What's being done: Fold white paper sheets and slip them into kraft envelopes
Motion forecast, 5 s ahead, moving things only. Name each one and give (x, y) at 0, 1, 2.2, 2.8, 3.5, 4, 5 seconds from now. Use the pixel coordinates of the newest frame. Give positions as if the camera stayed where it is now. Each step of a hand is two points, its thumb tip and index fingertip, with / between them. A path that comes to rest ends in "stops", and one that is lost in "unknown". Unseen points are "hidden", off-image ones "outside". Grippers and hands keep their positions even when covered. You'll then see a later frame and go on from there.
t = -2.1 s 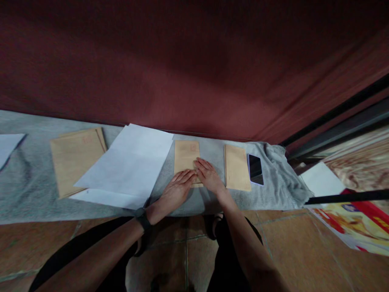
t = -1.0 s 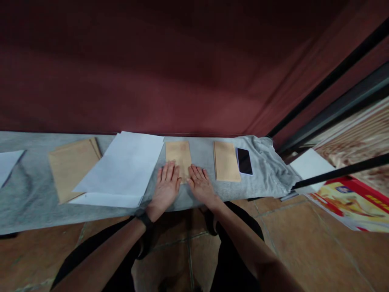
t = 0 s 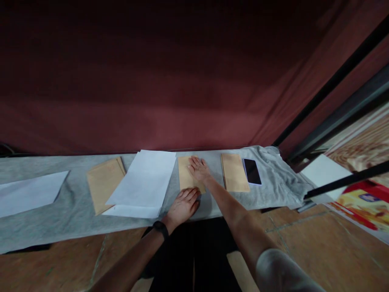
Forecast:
left hand: (197, 202)/(200, 194) (193, 201)/(198, 195) (198, 170)/(199, 162) (196, 205)/(193, 191) (193, 207)/(191, 194) (193, 207)/(192, 193) (190, 206)/(190, 192)
right hand: (189, 168)/(188, 159) (195, 204)/(195, 191) (198, 205)/(196, 194) (198, 205)/(196, 194) (194, 198)/(191, 189) (191, 172)/(192, 163) (193, 208)/(194, 194)

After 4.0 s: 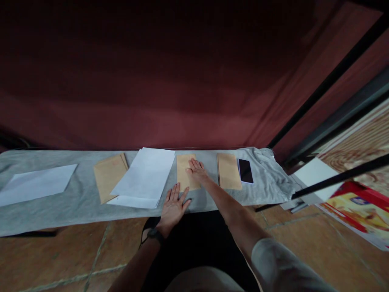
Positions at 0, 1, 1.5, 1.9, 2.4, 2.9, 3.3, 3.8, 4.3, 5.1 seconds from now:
kraft envelope: (188, 172) (188, 172) (189, 172) (196, 157) (193, 177) (186, 174) stops
left hand: (188, 201)/(188, 188) (185, 200)/(186, 187) (186, 188)/(184, 177) (196, 179)/(196, 172) (189, 195)/(193, 188) (193, 200)/(196, 191) (194, 202)/(197, 193) (194, 202)/(196, 191) (192, 199)/(192, 186) (192, 199)/(194, 190)
right hand: (189, 169)/(190, 162) (188, 202)/(190, 189) (189, 201)/(192, 190) (196, 184)/(193, 183) (191, 196)/(194, 201) (194, 187)/(189, 184) (192, 174)/(191, 166) (191, 170)/(191, 162) (191, 184)/(189, 175) (194, 209)/(192, 196)

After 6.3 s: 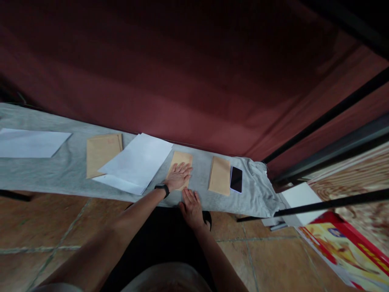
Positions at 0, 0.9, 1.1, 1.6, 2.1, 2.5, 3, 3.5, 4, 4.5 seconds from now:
kraft envelope: (180, 170) (180, 170) (180, 170) (180, 170) (180, 170) (180, 170) (204, 167) (223, 176) stops
left hand: (189, 176)/(192, 170) (178, 202)/(182, 188) (178, 202)/(182, 189) (175, 198)/(175, 186) (171, 189)/(173, 184) (170, 190)/(177, 186) (178, 197)/(184, 188) (172, 195)/(177, 187) (172, 195)/(177, 187) (160, 190)/(161, 179)
right hand: (181, 203)/(181, 191) (180, 199)/(181, 189) (180, 198)/(181, 187) (184, 198)/(186, 187) (185, 194)/(181, 192) (184, 189)/(180, 191) (207, 186)/(205, 189) (220, 189)/(220, 192) (219, 188)/(218, 191) (217, 191)/(214, 196)

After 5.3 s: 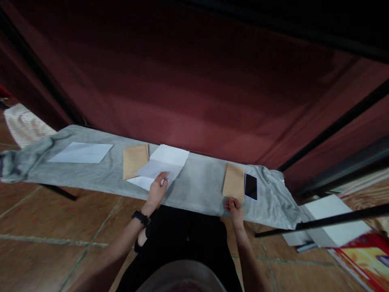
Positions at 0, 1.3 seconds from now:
white paper sheet: (163, 167) (199, 186)
left hand: (167, 179)/(169, 174) (179, 205)/(188, 200)
right hand: (229, 199)/(228, 200) (216, 209)/(209, 198)

